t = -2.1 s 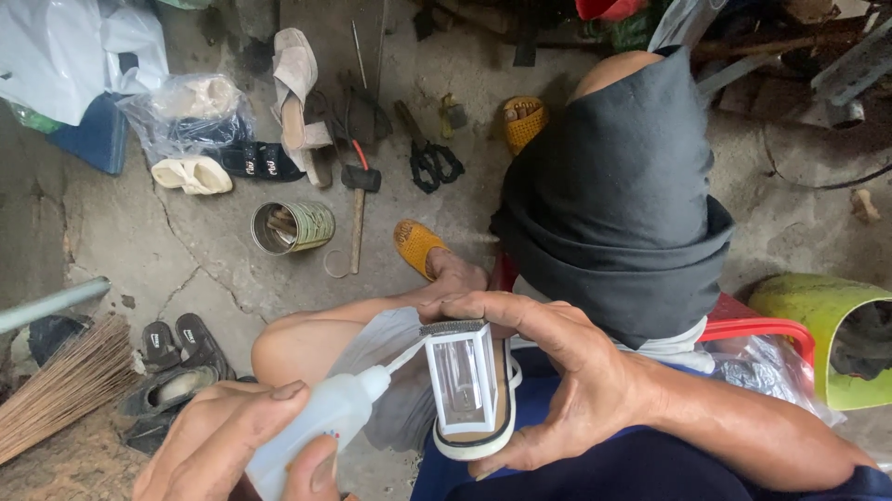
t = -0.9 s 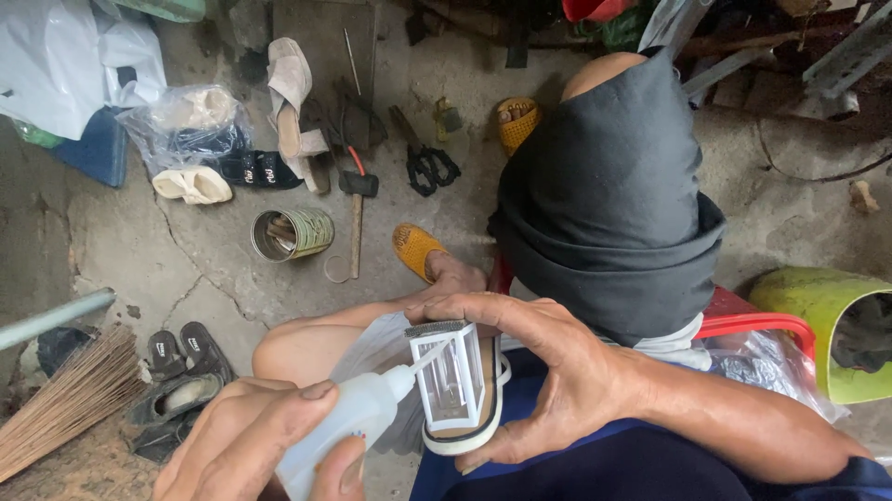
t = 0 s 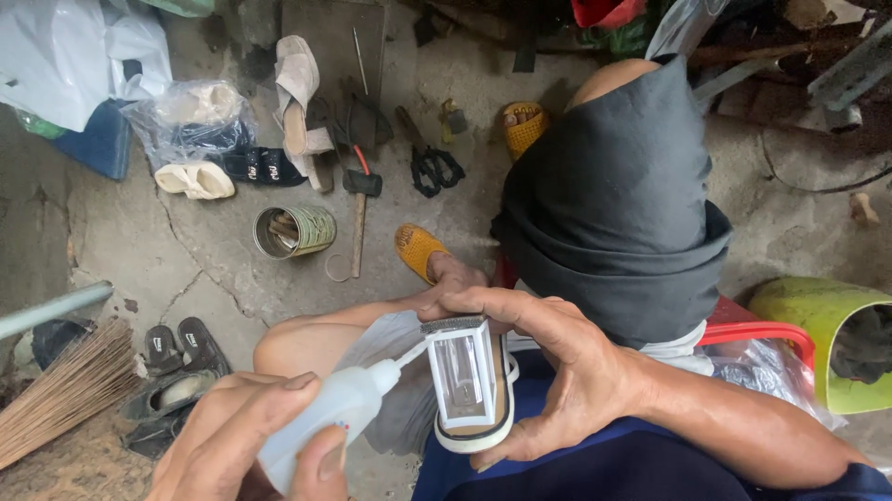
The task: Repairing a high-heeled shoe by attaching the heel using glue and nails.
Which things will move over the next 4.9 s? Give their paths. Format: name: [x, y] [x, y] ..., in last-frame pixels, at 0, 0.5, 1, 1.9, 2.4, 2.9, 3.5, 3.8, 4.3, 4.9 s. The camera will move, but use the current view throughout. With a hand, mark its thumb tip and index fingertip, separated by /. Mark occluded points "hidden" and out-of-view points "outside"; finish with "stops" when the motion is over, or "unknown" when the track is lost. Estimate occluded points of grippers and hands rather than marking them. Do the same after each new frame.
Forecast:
white sandal with clear block heel: [467, 383] [468, 381] [464, 371] [468, 358] [467, 360] [483, 361] [488, 344] [487, 337] [482, 333] [459, 343]
white plastic glue bottle: [329, 415] [314, 422] [324, 418] [328, 414] [319, 411] [323, 403] [334, 377] [332, 375] [332, 368] [314, 407]
left hand: [325, 406]/[315, 372] [300, 422]/[283, 378] [314, 422]/[296, 379] [318, 412]/[301, 370] [308, 412]/[291, 374] [318, 414]/[292, 372] [334, 385]/[301, 346] [329, 384]/[300, 342] [329, 375]/[300, 337] [316, 413]/[290, 369]
right hand: [488, 472]/[454, 298] [486, 466]/[451, 312] [462, 457]/[451, 316] [458, 449]/[455, 328] [462, 445]/[457, 315] [550, 410]/[457, 297] [563, 375]/[460, 279] [556, 378]/[460, 277] [538, 395]/[459, 274] [476, 418]/[449, 276]

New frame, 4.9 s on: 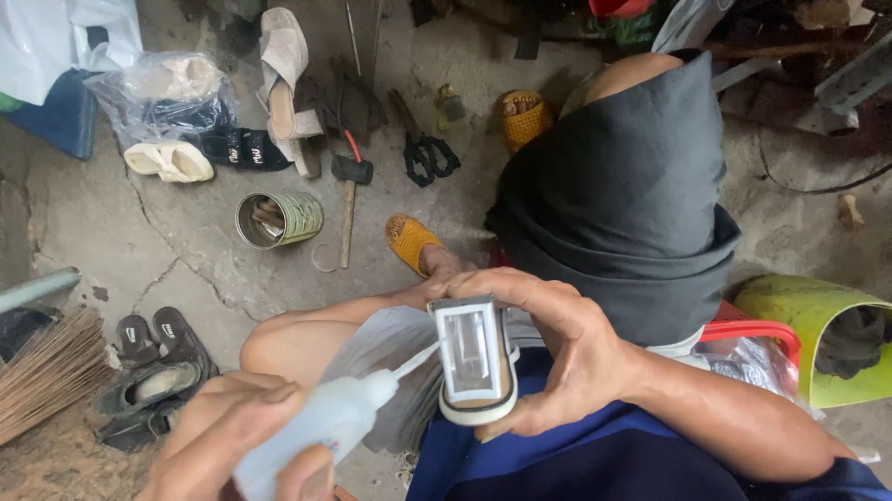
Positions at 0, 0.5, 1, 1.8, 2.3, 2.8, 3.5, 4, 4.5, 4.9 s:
white sandal with clear block heel: [474, 359] [469, 381] [476, 380] [498, 305] [480, 257] [513, 178] [339, 401] [344, 397] [359, 278] [451, 210]
white plastic glue bottle: [318, 427] [361, 412] [363, 414] [298, 248] outside hidden hidden hidden hidden hidden
left hand: [320, 434]/[292, 386] [356, 404]/[331, 363] [354, 409]/[333, 368] [300, 287]/[294, 233] unknown
right hand: [492, 439]/[463, 287] [476, 460]/[449, 313] [482, 459]/[457, 310] [495, 384]/[473, 240] [465, 313]/[451, 203] [484, 244]/[517, 128] [378, 496]/[368, 410] outside/[394, 456] [488, 388]/[482, 380] [561, 366]/[636, 264]

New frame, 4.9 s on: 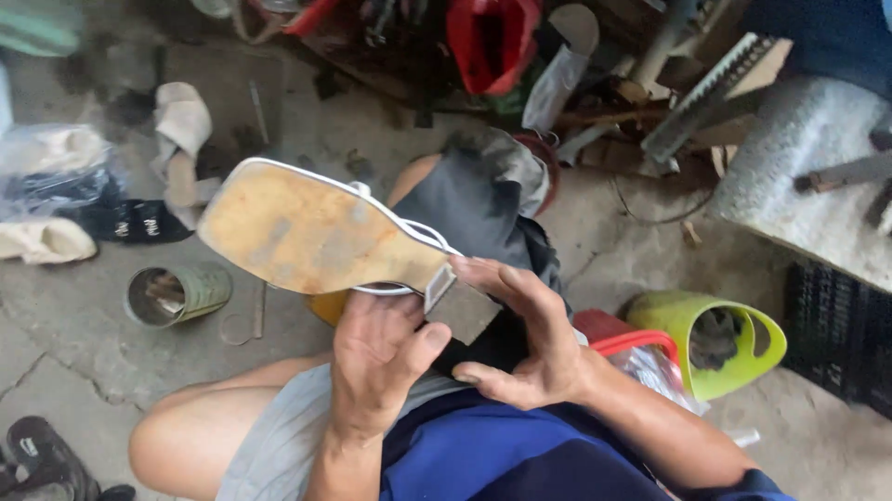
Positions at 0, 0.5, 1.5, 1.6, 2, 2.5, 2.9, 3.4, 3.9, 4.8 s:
white sandal with clear block heel: [348, 248] [377, 215] [420, 206] [421, 204] [411, 201] [405, 196] [410, 189] [421, 184] [433, 187] [433, 181]
left hand: [440, 330]/[415, 256] [450, 302]/[420, 244] [490, 318]/[467, 291] [482, 313]/[468, 289] [467, 313]/[462, 281] [454, 303]/[458, 273] [430, 271]/[459, 252] outside outside outside
right hand: [464, 377]/[504, 274] [490, 298]/[494, 225] [522, 280]/[507, 214] [534, 280]/[514, 225] unknown

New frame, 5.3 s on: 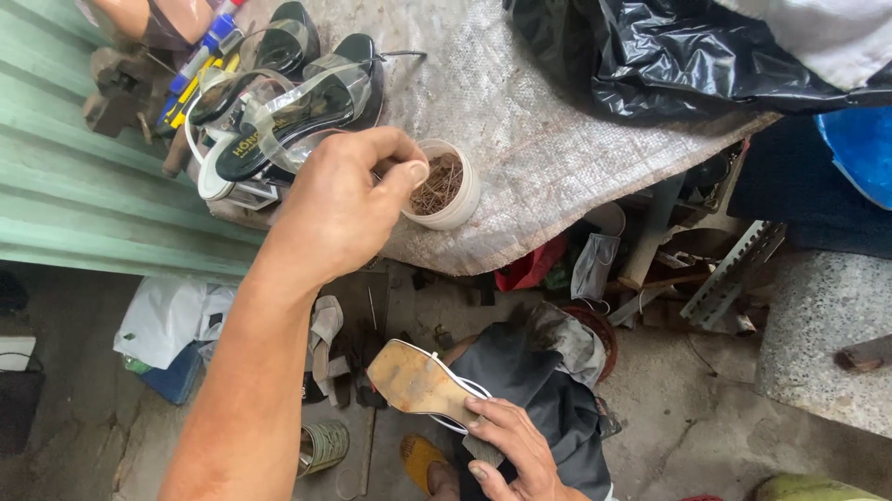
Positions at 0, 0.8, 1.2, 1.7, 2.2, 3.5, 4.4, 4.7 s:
white sandal with clear block heel: [429, 388] [430, 389] [429, 381] [431, 383] [412, 390] [409, 388] [438, 375] [484, 368]
left hand: [421, 164]/[429, 178] [409, 178]/[415, 165] [378, 256]/[398, 245] [389, 463]/[390, 452] [420, 476]/[425, 472] [430, 479]/[430, 470] [396, 450]/[395, 433] [389, 392]/[369, 388]
right hand: [475, 462]/[471, 425] [474, 460]/[471, 424] [475, 468]/[471, 418] [478, 446]/[477, 408] [455, 480]/[453, 430] [452, 478]/[447, 430] [480, 478]/[471, 468] [502, 482]/[502, 470]

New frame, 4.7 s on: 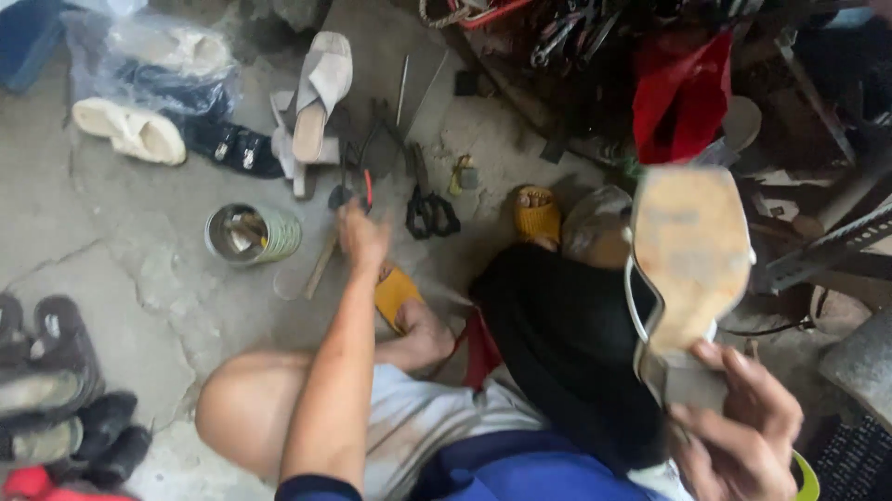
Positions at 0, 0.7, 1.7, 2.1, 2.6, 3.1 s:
white sandal with clear block heel: [686, 278] [647, 261] [723, 297] [727, 303] [720, 289] [721, 297]
metal pincers with red handle: [358, 170] [349, 187] [643, 478] [695, 482] [663, 464] [578, 446]
left hand: [389, 212]/[361, 196] [357, 206]/[356, 216] outside outside outside outside/[545, 480]
right hand: [671, 421]/[681, 410] [650, 412]/[646, 393] [691, 428]/[678, 421] [695, 444]/[679, 424] [685, 433]/[672, 420] [664, 423]/[696, 407]

